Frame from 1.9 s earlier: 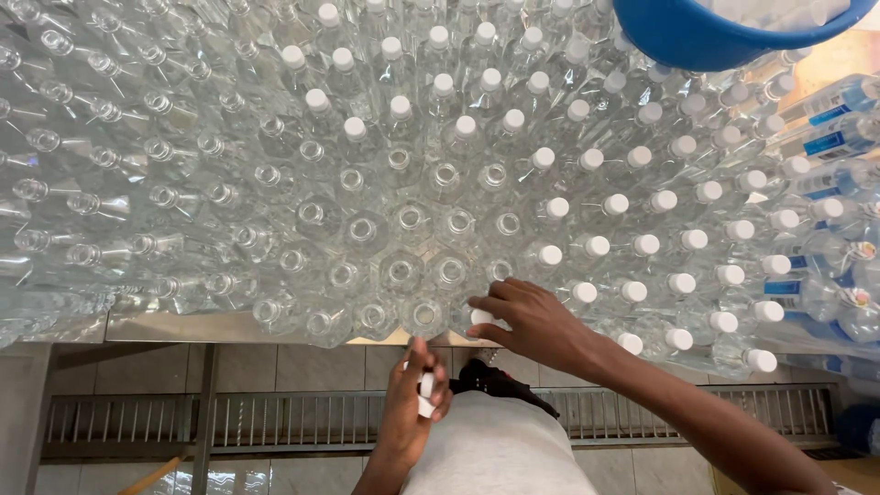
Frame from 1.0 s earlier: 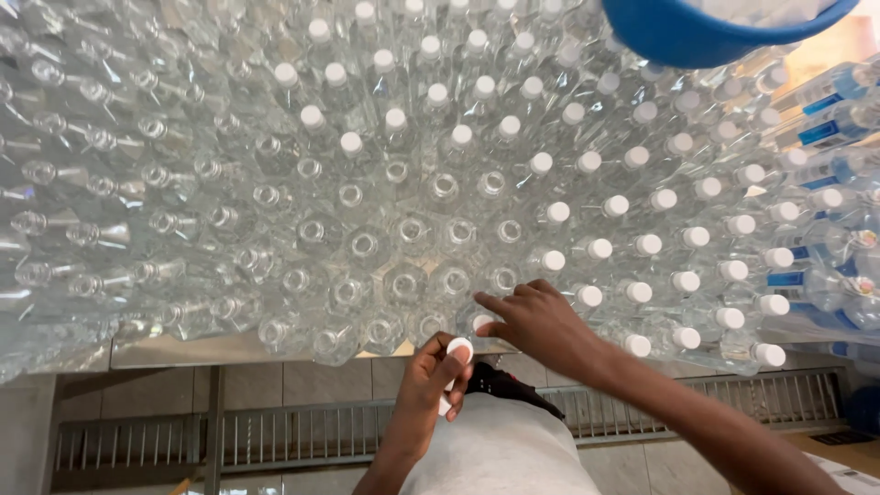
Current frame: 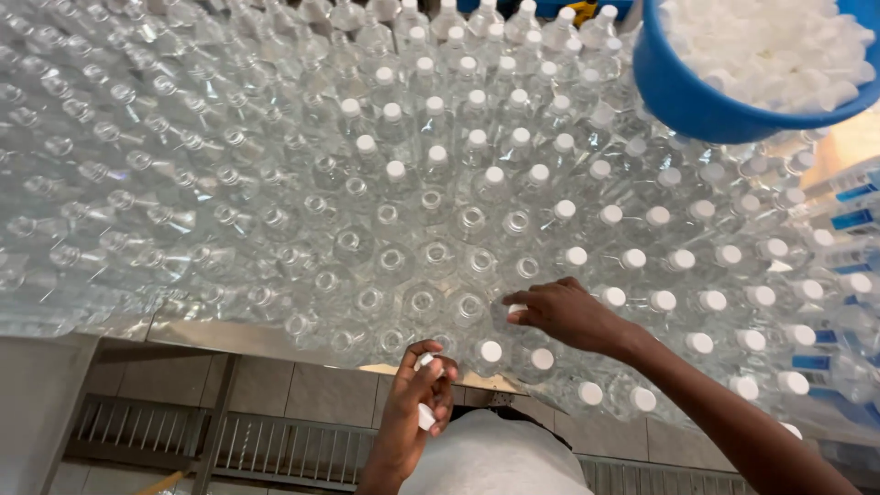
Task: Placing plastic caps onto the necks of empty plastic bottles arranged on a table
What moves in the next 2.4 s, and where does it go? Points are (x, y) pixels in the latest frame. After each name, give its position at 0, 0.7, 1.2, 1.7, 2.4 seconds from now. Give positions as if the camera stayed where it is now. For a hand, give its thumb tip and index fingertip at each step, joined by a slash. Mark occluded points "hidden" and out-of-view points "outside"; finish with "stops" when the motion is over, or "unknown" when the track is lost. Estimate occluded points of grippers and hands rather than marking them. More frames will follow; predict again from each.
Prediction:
small handful of white caps: (426, 412) (468, 366) (441, 383) (419, 397) (459, 351)
white bottle cap: (426, 362) (480, 357) (505, 348) (526, 260) (525, 259)
left hand: (439, 362)/(441, 356) (502, 365)/(474, 349) (512, 369)/(494, 341) (409, 365)/(415, 360) (469, 349)/(454, 331)
right hand: (512, 324)/(503, 307) (508, 314)/(504, 305) (502, 353)/(497, 331) (520, 267)/(514, 259) (521, 272)/(515, 250)

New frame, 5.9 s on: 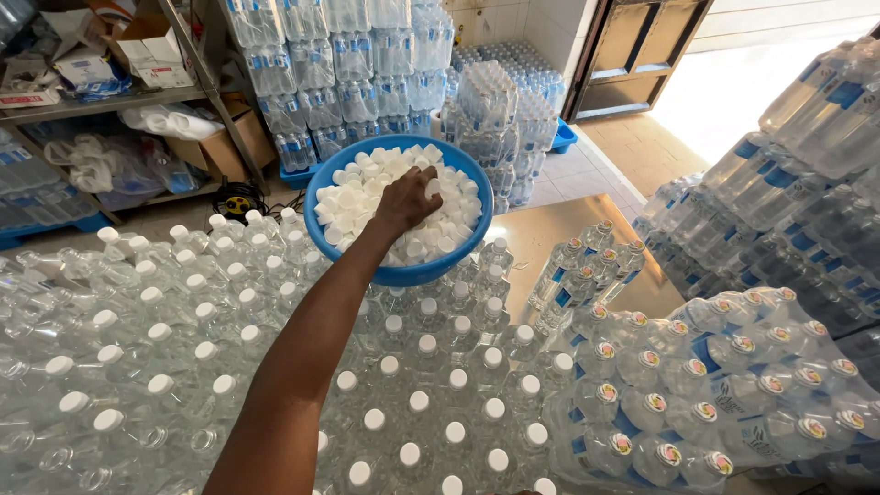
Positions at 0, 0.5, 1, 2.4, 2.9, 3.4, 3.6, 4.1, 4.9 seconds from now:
large handful of white caps: (424, 190) (367, 144) (272, 258) outside outside outside outside outside outside
left hand: (439, 197)/(435, 185) (364, 122)/(358, 122) (251, 224)/(256, 217) outside outside outside outside outside outside

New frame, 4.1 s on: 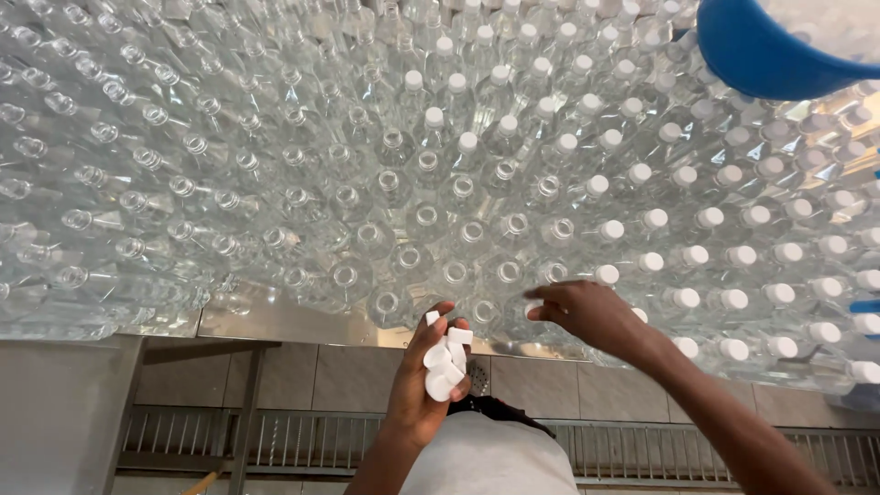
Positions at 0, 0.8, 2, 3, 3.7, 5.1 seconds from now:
large handful of white caps: (445, 362) (484, 380) (475, 371) (467, 387) (424, 366) (300, 388)
white bottle cap: hidden (532, 288) (560, 269) stops
left hand: (443, 324)/(450, 307) (489, 344)/(497, 329) (481, 337)/(492, 319) (466, 346)/(480, 314) (402, 334)/(420, 297) (279, 360)/(274, 345)
right hand: (529, 313)/(524, 297) (541, 287)/(527, 273) (526, 337)/(508, 304) (549, 238)/(550, 220) (562, 227)/(550, 224) (544, 176)/(538, 178)

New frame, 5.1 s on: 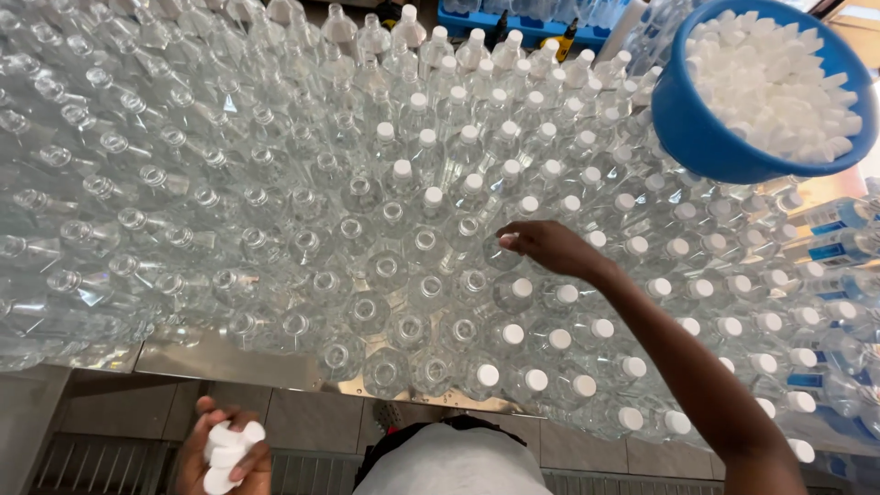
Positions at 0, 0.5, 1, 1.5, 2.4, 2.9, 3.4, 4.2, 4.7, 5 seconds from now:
large handful of white caps: (230, 452) (369, 397) (431, 377) (379, 392) (357, 414) (411, 415) (394, 420) (362, 420) (291, 434) (285, 438)
white bottle cap: hidden hidden hidden (502, 340) (465, 327) stops
white bottle cap: hidden hidden hidden hidden hidden hidden (424, 388) (446, 370) stops
left hand: (209, 420)/(206, 403) (361, 361)/(366, 340) (427, 339)/(435, 329) (369, 363)/(378, 344) (348, 384)/(352, 369) (413, 379)/(426, 360) (392, 382)/(410, 356) (354, 383)/(364, 369) (275, 405)/(279, 388) (268, 410)/(269, 393)
right hand: (503, 240)/(499, 239) (508, 244)/(499, 247) (429, 408)/(412, 383) (498, 360)/(482, 321) (458, 325)/(457, 329) (427, 404)/(400, 372) (428, 391)/(410, 377) (437, 380)/(425, 373) (432, 375)/(427, 371) (438, 375)/(432, 372)

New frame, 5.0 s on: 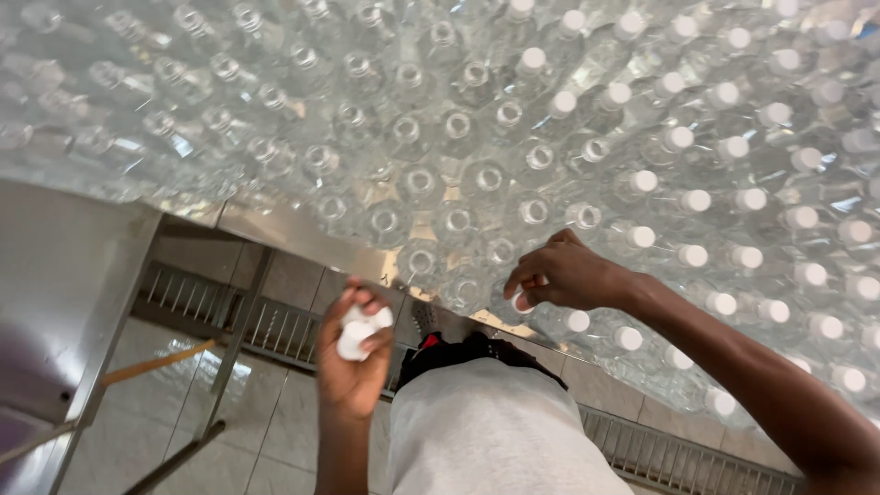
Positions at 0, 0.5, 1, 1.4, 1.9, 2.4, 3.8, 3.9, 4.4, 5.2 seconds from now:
large handful of white caps: (362, 331) (476, 348) (503, 367) (490, 346) (548, 345) (550, 334) (504, 355) (505, 366) (463, 369) (408, 363)
white bottle cap: hidden hidden (602, 235) (583, 216) (578, 214) (589, 218) stops
white bottle cap: hidden hidden hidden hidden hidden hidden (520, 322) (520, 326) (498, 322) (470, 286)
left hand: (349, 301)/(350, 284) (485, 301)/(501, 296) (510, 321)/(517, 333) (487, 308)/(502, 304) (557, 296)/(583, 311) (548, 283)/(571, 266) (514, 310)/(507, 329) (532, 331)/(515, 330) (488, 352)/(487, 337) (398, 321)/(427, 301)
right hand: (516, 305)/(508, 300) (490, 374)/(478, 334) (593, 255)/(594, 211) (570, 226)/(567, 205) (573, 213)/(563, 216) (556, 318)/(550, 292) (581, 148)/(602, 99) (567, 202)/(568, 153) (501, 330)/(480, 310) (464, 296)/(460, 292)

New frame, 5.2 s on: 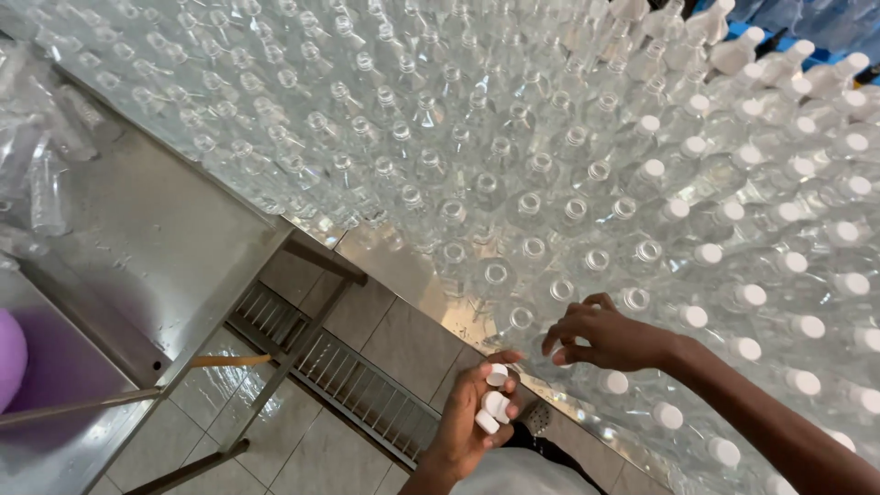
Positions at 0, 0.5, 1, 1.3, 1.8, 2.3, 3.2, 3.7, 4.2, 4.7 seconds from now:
large handful of white caps: (492, 410) (514, 416) (525, 418) (509, 404) (510, 405) (544, 415) (526, 397) (545, 397) (572, 377) (454, 398)
white bottle cap: (496, 374) (537, 382) (606, 328) stops
white bottle cap: hidden hidden hidden hidden (514, 387) (572, 386) (639, 292) (631, 286) (649, 294) (649, 294)
white bottle cap: hidden hidden hidden hidden hidden hidden (534, 369) (564, 361) (614, 362) (652, 246)
left hand: (493, 366)/(520, 355) (527, 371)/(546, 381) (546, 405)/(552, 383) (521, 376)/(524, 360) (508, 363)/(526, 371) (558, 373)/(574, 377) (533, 362)/(555, 346) (564, 357)/(566, 357) (623, 377)/(613, 352) (467, 407)/(488, 384)
right hand: (554, 361)/(547, 358) (557, 381)/(532, 344) (594, 341)/(597, 313) (597, 326)/(589, 314) (601, 322)/(592, 320) (598, 368)/(598, 329) (622, 296)/(616, 281) (622, 289)/(618, 294) (610, 362)/(600, 356) (647, 245)/(641, 238)

